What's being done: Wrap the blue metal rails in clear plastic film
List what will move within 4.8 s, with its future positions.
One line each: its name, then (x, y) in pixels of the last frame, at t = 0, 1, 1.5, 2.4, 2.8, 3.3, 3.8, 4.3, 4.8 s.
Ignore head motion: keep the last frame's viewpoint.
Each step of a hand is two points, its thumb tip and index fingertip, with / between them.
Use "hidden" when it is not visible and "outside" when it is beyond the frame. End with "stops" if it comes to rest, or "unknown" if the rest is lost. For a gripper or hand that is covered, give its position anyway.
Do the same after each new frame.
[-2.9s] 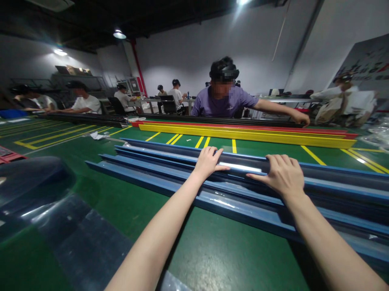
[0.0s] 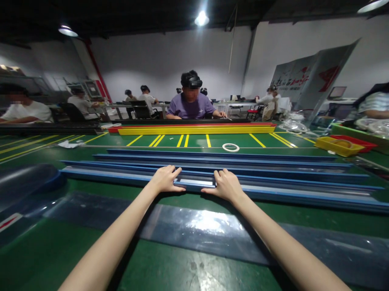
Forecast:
blue metal rail: (207, 183) (172, 182) (149, 180) (150, 178) (154, 177) stops
clear plastic film strip: (204, 228) (204, 228) (204, 228) (204, 228) (204, 228) (221, 225) (222, 197) (209, 181) (210, 178)
left hand: (184, 189)/(180, 170) (204, 179)/(204, 176) (174, 176)/(177, 173) (224, 219)/(214, 208) (217, 233)/(210, 213) (214, 224)/(208, 211) (181, 197)/(184, 198) (165, 164)/(166, 167) (204, 188)/(205, 176)
right hand: (202, 189)/(216, 178) (206, 189)/(215, 179) (266, 188)/(268, 187) (257, 176)/(259, 179) (261, 221)/(267, 219) (262, 222)/(271, 224) (270, 191)/(269, 192) (262, 183)/(262, 181) (255, 176)/(255, 177)

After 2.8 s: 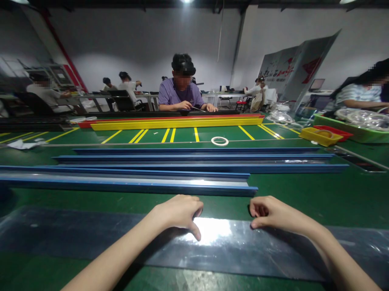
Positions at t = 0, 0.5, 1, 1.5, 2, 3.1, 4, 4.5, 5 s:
blue metal rail: (131, 183) (131, 183) (131, 183) (131, 183) (131, 183) (131, 183) (130, 183) (136, 182) (139, 179)
clear plastic film strip: (204, 241) (206, 241) (207, 207) (191, 187) (194, 182) (196, 181) (200, 182) (201, 178) (199, 175)
left hand: (204, 241)/(196, 218) (201, 230)/(194, 216) (161, 204)/(166, 204) (141, 166)/(143, 170) (189, 190)/(191, 176) (201, 205)/(201, 185) (209, 194)/(207, 184) (213, 191)/(219, 183) (209, 185)/(212, 177)
right hand: (250, 223)/(257, 219) (251, 223)/(261, 224) (259, 189)/(258, 189) (252, 180)/(252, 178) (244, 172)/(244, 173) (239, 189)/(237, 177) (249, 180)/(246, 178) (235, 196)/(229, 187) (239, 184)/(235, 185)

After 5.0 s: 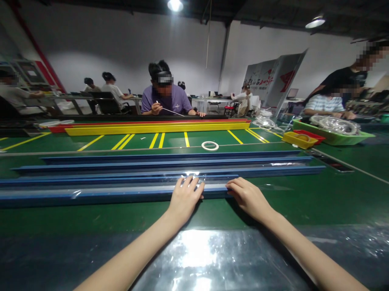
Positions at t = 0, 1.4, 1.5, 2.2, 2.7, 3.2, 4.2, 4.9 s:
left hand: (200, 193)/(203, 185) (201, 197)/(206, 187) (199, 196)/(203, 187) (196, 191)/(197, 187) (197, 191)/(197, 188) stops
right hand: (231, 191)/(226, 192) (234, 201)/(224, 188) (238, 197)/(231, 184) (241, 194)/(236, 185) stops

